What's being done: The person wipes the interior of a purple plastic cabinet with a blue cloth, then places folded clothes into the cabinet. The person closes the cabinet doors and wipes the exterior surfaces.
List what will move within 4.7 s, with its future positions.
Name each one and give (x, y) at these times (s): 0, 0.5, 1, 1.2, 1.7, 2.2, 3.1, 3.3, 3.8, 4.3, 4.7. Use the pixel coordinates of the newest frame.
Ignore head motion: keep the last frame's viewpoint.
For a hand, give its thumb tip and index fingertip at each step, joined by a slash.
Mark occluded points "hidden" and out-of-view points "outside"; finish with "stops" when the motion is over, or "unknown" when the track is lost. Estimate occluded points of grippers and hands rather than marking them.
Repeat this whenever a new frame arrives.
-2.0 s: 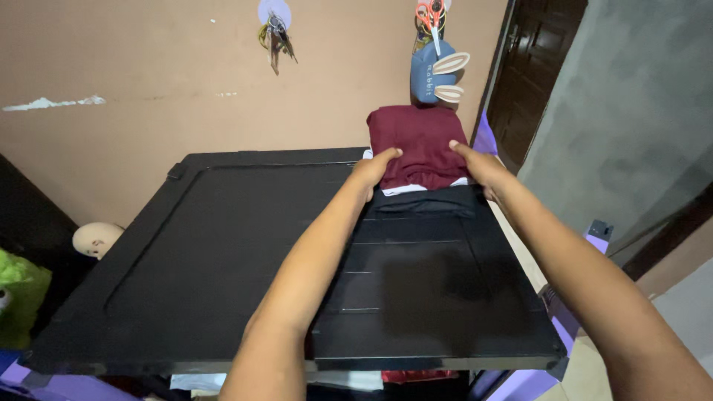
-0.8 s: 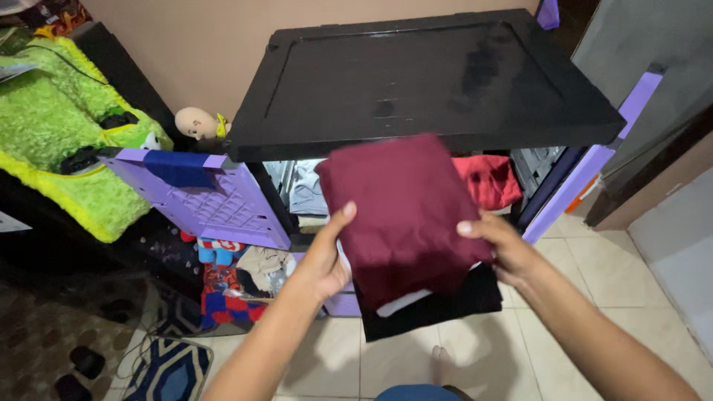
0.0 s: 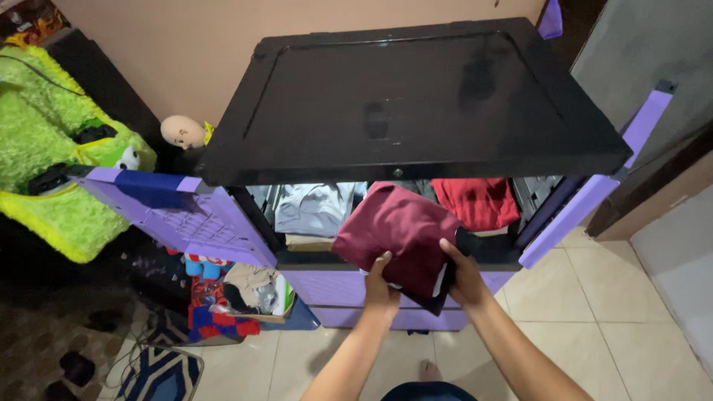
stack of folded clothes with maroon top: (401, 239) (394, 215) (388, 213) (388, 213) (392, 205) (398, 206) (394, 209) (394, 205) (404, 207) (396, 201) (387, 198)
left hand: (386, 256)/(386, 247) (400, 208)/(382, 205) (395, 208)/(374, 206) (388, 210)/(374, 209) (373, 212)/(365, 218) (384, 201)/(359, 211) (388, 199)/(343, 210) (394, 198)/(346, 192) (406, 206)/(383, 176) (406, 213)/(380, 183) (400, 234)/(380, 197)
right hand: (445, 241)/(432, 233) (439, 177)/(430, 171) (423, 182)/(421, 179) (422, 184)/(420, 186) (442, 201)/(441, 215) (435, 220)/(426, 221) (429, 220)/(430, 221) (429, 225)/(446, 218) (426, 212)/(428, 206) (406, 200)/(418, 176) (401, 201)/(413, 176)

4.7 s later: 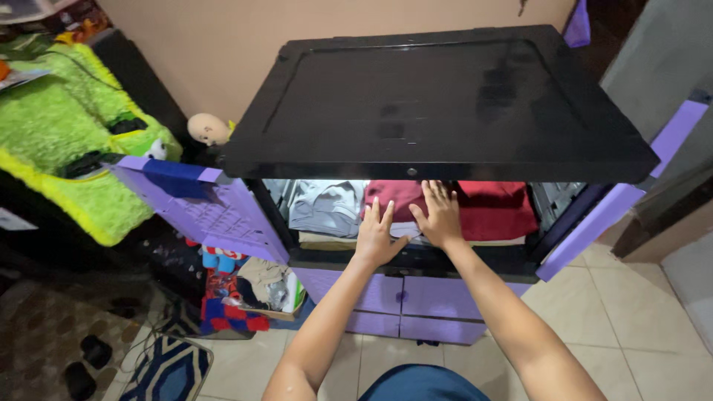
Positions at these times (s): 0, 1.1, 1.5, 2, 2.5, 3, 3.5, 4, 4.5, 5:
blue cloth: (175, 179) (172, 189) (167, 222) (270, 309) (430, 349) (463, 320) (444, 354) (419, 345) (368, 358) (348, 168)
purple cabinet door: (204, 212) (197, 222) (179, 261) (208, 293) stops
left hand: (409, 237)/(391, 200) (200, 213)/(176, 176) (161, 233)/(156, 216) (257, 293)/(257, 297) (416, 325)/(409, 332) (435, 338)/(422, 310) (439, 325)/(449, 320) (408, 332)/(408, 308) (379, 314)/(364, 301) (138, 359)/(80, 356)
right hand: (412, 205)/(426, 181) (481, 305)/(490, 288) (449, 308)/(447, 292) (444, 325)/(415, 312) (449, 321)/(433, 313) (471, 326)/(456, 322) (459, 328)/(432, 305) (423, 323)/(408, 290) (392, 331)/(361, 296) (332, 184)/(347, 167)

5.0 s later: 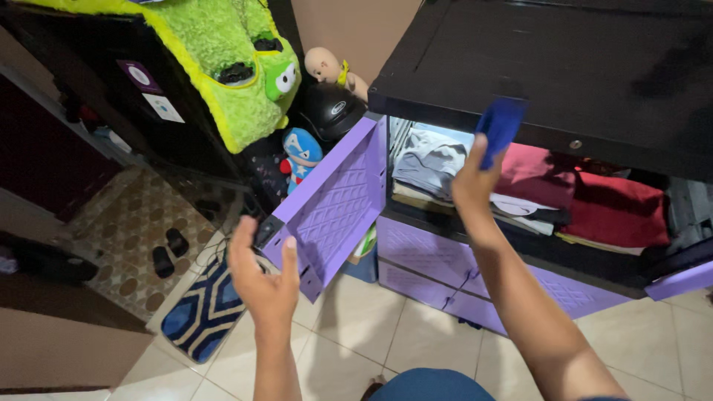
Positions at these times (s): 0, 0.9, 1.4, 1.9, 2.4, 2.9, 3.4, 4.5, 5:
blue cloth: (499, 128) (659, 163) outside (414, 145) (447, 203) (516, 239) (500, 228) (358, 133) (485, 215)
purple cabinet door: (332, 209) (365, 215) (424, 208) (428, 216) (404, 197) (422, 188) (436, 175) stops
left hand: (291, 239)/(253, 221) (353, 272)/(333, 258) (475, 280)/(469, 253) (505, 279)/(509, 241) (456, 256)/(447, 215) (482, 206)/(480, 168) (488, 190)/(488, 154) (358, 291)/(347, 256) (339, 333)/(336, 297)
right hand: (477, 140)/(493, 127) (616, 184)/(660, 150) (679, 184)/outside (426, 165)/(413, 138) (464, 233)/(439, 193) (490, 252)/(538, 229) (483, 235)/(491, 227) (366, 155)/(357, 123) (468, 229)/(479, 209)

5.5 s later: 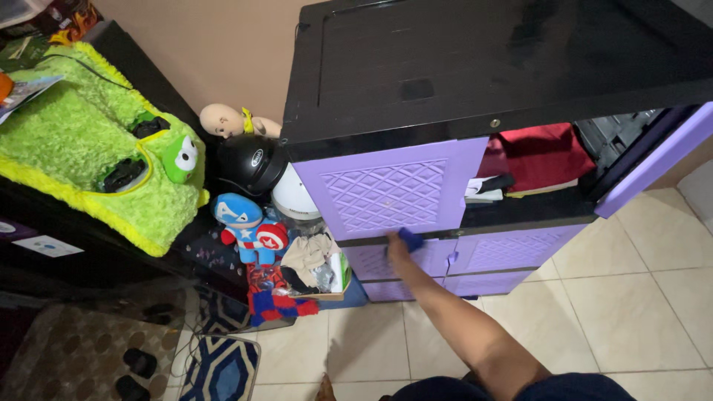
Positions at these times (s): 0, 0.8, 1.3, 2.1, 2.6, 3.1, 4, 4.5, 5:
blue cloth: (407, 241) (524, 273) (589, 248) (586, 262) (611, 198) outside outside outside outside
purple cabinet door: (663, 154) (663, 154) (663, 154) outside outside outside outside outside outside
left hand: (366, 390)/(342, 356) (473, 306)/(458, 293) (596, 247)/(599, 240) (576, 255)/(577, 248) (630, 207)/(624, 186) outside outside outside outside
right hand: (388, 223)/(384, 231) (539, 272)/(525, 268) outside/(704, 180) outside outside outside outside outside (679, 335)/outside

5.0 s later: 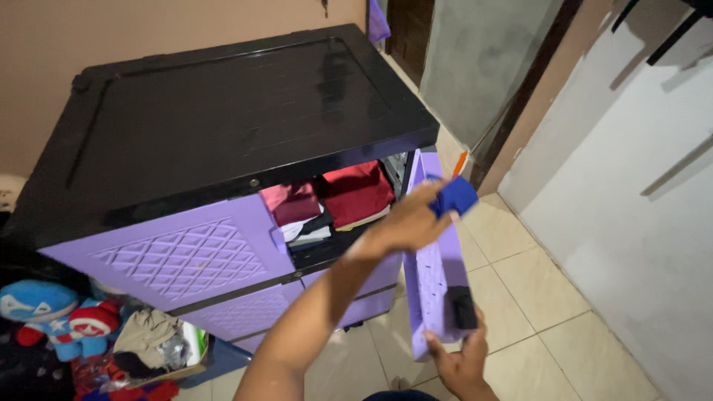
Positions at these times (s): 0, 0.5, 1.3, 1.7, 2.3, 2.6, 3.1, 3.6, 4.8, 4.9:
blue cloth: (452, 197) (394, 238) (298, 218) (344, 188) (363, 197) (271, 219) (425, 214) (315, 257) (288, 242) (277, 232)
purple cabinet door: (437, 258) (392, 236) (349, 215) (354, 207) stops
left hand: (455, 219)/(445, 199) (380, 265)/(382, 221) (302, 248)/(284, 209) (367, 206)/(347, 180) (376, 218)/(359, 189) (302, 214)/(254, 212) (421, 233)/(421, 209) (322, 260)/(299, 252) (304, 231)/(277, 251) (300, 219)/(263, 237)
right hand: (428, 334)/(460, 305) (395, 271)/(410, 236) (383, 175)/(385, 143) (390, 167)/(406, 130) (404, 151)/(404, 130) (407, 150)/(408, 129) (409, 153)/(408, 127) (408, 155)/(408, 128) (406, 149)/(405, 127) (407, 148)/(407, 127)

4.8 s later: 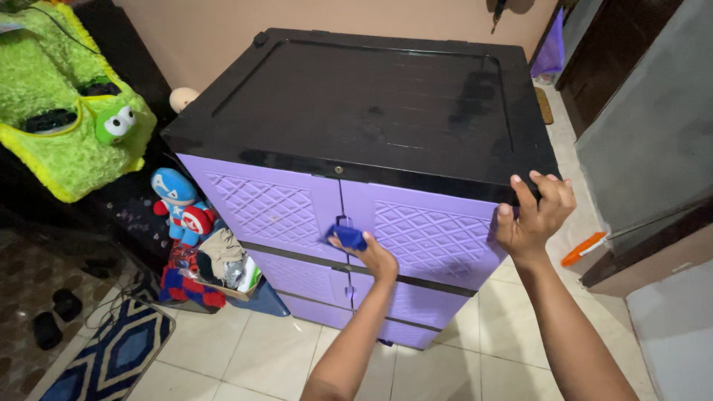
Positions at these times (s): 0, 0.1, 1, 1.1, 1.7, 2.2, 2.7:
blue cloth: (349, 236) (340, 223) (256, 159) (208, 153) (270, 158) (501, 182) (473, 126)
left hand: (366, 233)/(336, 239) (366, 221)/(328, 221) (299, 179)/(277, 144) (254, 166)/(221, 133) (307, 171)/(282, 140) (524, 213)/(527, 189) (438, 124)/(449, 110)
right hand: (500, 203)/(512, 179) (502, 203)/(514, 179) (507, 204)/(522, 188) (505, 203)/(520, 189) (513, 232)/(532, 207) (521, 314)/(513, 290) (540, 316)/(519, 293)

